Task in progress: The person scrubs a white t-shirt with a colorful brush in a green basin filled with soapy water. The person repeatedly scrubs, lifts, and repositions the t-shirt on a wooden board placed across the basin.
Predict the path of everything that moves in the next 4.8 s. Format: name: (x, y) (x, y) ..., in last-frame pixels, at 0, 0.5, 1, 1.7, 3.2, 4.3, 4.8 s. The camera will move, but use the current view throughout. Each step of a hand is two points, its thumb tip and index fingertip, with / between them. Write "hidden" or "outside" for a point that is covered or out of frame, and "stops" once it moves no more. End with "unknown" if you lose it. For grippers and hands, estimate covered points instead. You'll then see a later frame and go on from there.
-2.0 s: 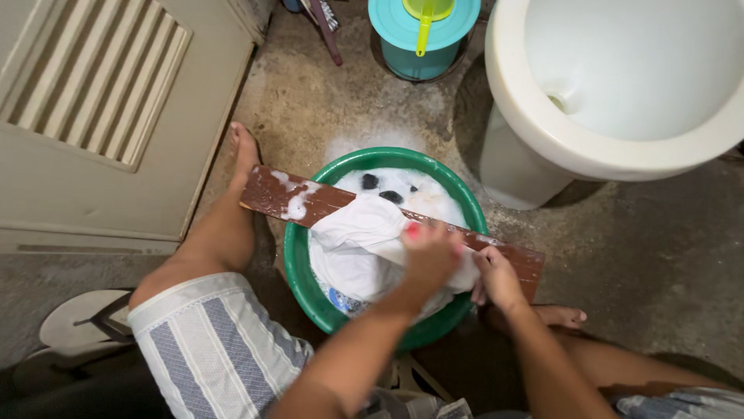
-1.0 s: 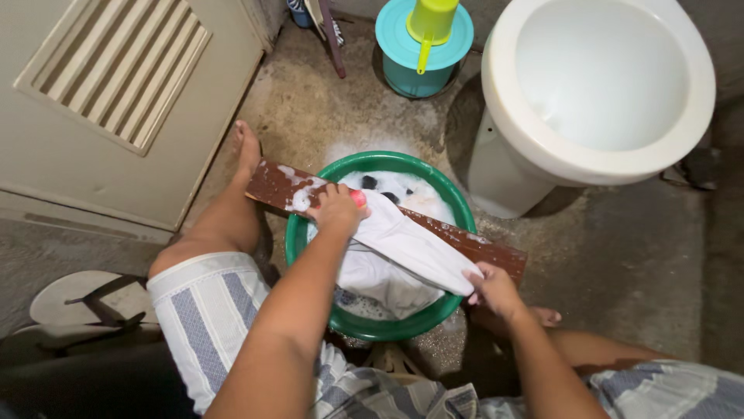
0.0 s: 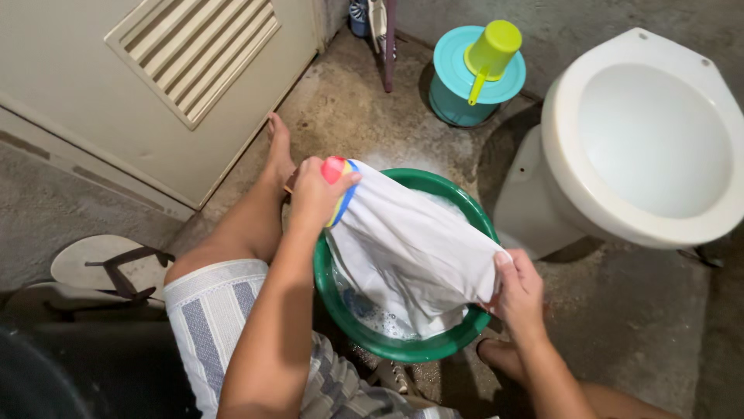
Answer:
white t-shirt with purple print: (409, 247) (405, 245) (407, 245) (400, 241) (422, 255) (421, 254) (404, 241)
multicolored scrub brush: (337, 186) (395, 291) (386, 307) (433, 243) (365, 216) (418, 241) (460, 257)
left hand: (357, 179)/(327, 171) (405, 298)/(399, 280) (397, 309)/(392, 311) (455, 265)/(454, 253) (386, 221)/(375, 209) (433, 244)/(429, 236) (477, 269)/(471, 258)
right hand: (501, 259)/(492, 264) (479, 262)/(479, 270) (476, 266)/(472, 271) (473, 292)/(474, 280) stops

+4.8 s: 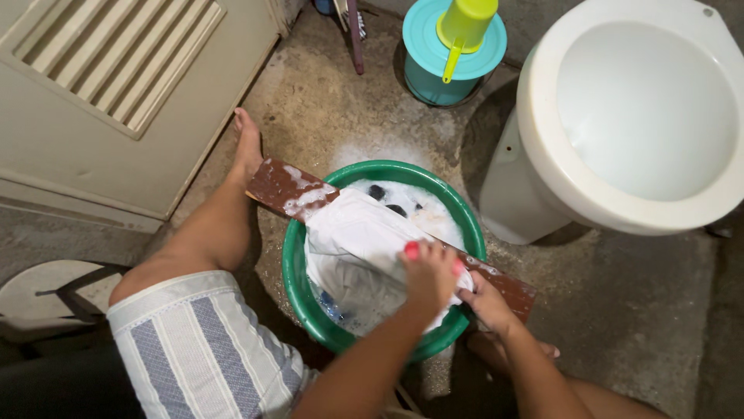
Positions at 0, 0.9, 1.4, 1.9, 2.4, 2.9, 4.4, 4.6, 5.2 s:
white t-shirt with purple print: (374, 242) (398, 258) (389, 259) (366, 245) (378, 254) (397, 259) (377, 247) stops
multicolored scrub brush: (432, 257) (349, 206) (372, 231) (422, 261) (394, 240) (338, 213) (425, 250) (408, 229) (431, 242)
left hand: (451, 269)/(444, 258) (375, 213)/(366, 201) (387, 229)/(383, 224) (439, 273)/(440, 261) (414, 242)/(411, 233) (359, 220)/(354, 205) (434, 253)/(430, 242) (419, 234)/(414, 228) (442, 254)/(442, 239)
right hand: (456, 290)/(451, 275) (456, 286)/(453, 278) (456, 291)/(454, 285) (457, 291)/(454, 283) (457, 290)/(455, 280) (468, 282)/(458, 278) (465, 286)/(457, 277) (464, 290)/(457, 289) (463, 294)/(457, 294)

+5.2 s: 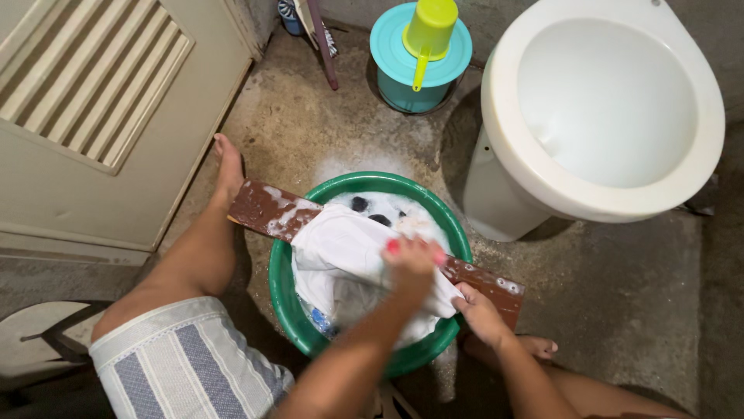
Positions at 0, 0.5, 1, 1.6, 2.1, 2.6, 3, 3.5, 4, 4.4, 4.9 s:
white t-shirt with purple print: (360, 258) (355, 254) (381, 269) (377, 272) (363, 261) (363, 262) (378, 265) (363, 260) (366, 265) (379, 271) (358, 257)
multicolored scrub brush: (414, 250) (410, 248) (324, 212) (322, 232) (387, 261) (374, 259) (319, 239) (397, 279) (372, 260) (336, 228) (412, 262)
left hand: (425, 261)/(424, 246) (425, 251)/(422, 237) (342, 212)/(337, 202) (346, 240)/(334, 217) (399, 265)/(401, 250) (386, 264)/(382, 252) (333, 245)/(330, 224) (408, 288)/(406, 278) (388, 263)/(385, 263) (346, 229)/(343, 215) (423, 269)/(422, 255)

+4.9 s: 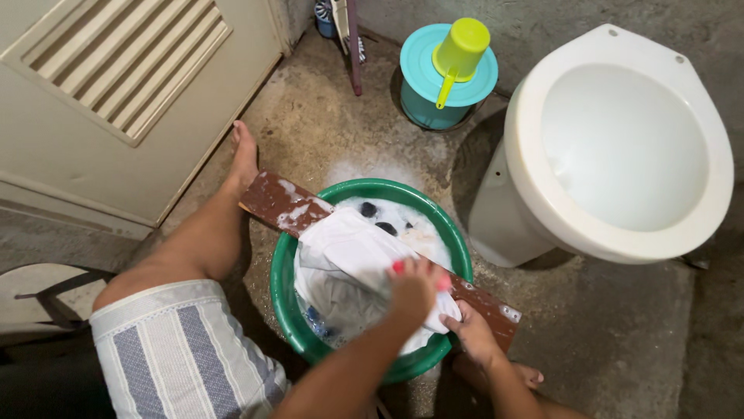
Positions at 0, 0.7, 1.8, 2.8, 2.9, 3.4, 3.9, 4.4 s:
white t-shirt with purple print: (366, 262) (367, 266) (380, 303) (537, 352) (513, 341) (483, 335) (386, 287) (387, 271)
multicolored scrub brush: (420, 274) (423, 267) (340, 350) (363, 346) (381, 358) (302, 274) (304, 203) (359, 235)
left hand: (430, 282)/(430, 268) (430, 268)/(425, 259) (346, 364)/(364, 329) (367, 358)/(390, 321) (389, 375)/(401, 335) (316, 286)/(319, 253) (308, 216)/(297, 194) (371, 252)/(362, 224)
right hand: (441, 316)/(439, 306) (441, 320)/(437, 312) (432, 310)/(423, 298) (594, 412)/(624, 281) (548, 386)/(582, 267) (555, 389)/(627, 280) (447, 322)/(481, 283) (447, 307)/(464, 286)

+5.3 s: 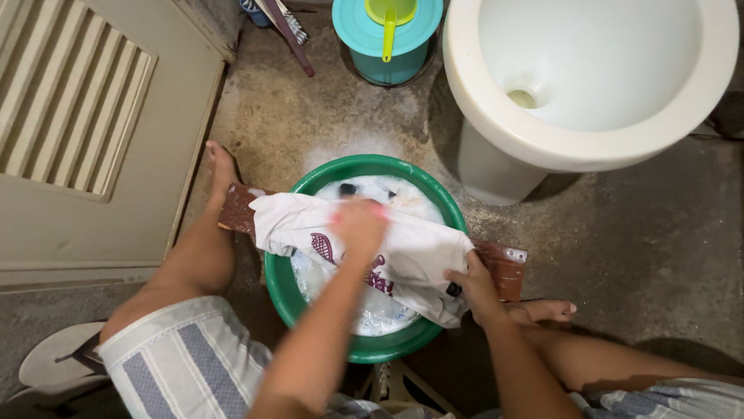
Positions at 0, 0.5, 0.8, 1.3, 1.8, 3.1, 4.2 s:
white t-shirt with purple print: (378, 247) (379, 247) (362, 243) (378, 249) (376, 252) (373, 251) (370, 249)
multicolored scrub brush: (358, 215) (315, 196) (435, 223) (334, 205) (311, 217) (355, 235) (371, 235)
left hand: (383, 212)/(367, 201) (338, 199)/(315, 183) (449, 229)/(435, 204) (363, 207)/(349, 192) (331, 214)/(315, 199) (375, 234)/(365, 224) (392, 228)/(382, 222)

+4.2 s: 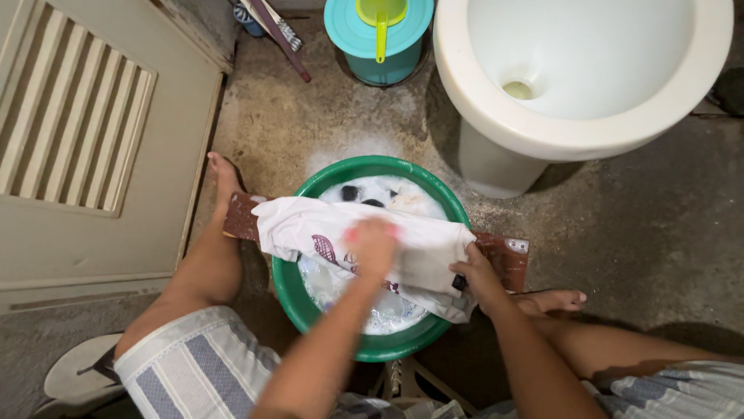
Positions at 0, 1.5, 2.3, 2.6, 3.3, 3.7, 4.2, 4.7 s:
white t-shirt with purple print: (372, 247) (361, 243) (362, 243) (380, 250) (365, 256) (367, 273) (332, 291) (370, 265)
multicolored scrub brush: (372, 233) (436, 213) (423, 240) (296, 219) (296, 255) (247, 248) (185, 211) (301, 220)
left hand: (393, 224)/(383, 219) (456, 216)/(447, 200) (431, 244)/(427, 230) (318, 223)/(301, 203) (305, 240)/(284, 247) (238, 230)/(238, 228) (202, 206)/(162, 209) (319, 227)/(305, 210)
right hand: (451, 266)/(451, 243) (449, 264)/(449, 242) (453, 265)/(451, 240) (458, 264)/(458, 240) (441, 260)/(436, 258) (459, 272)/(454, 251) (420, 318)/(421, 275) (453, 272)/(453, 260)

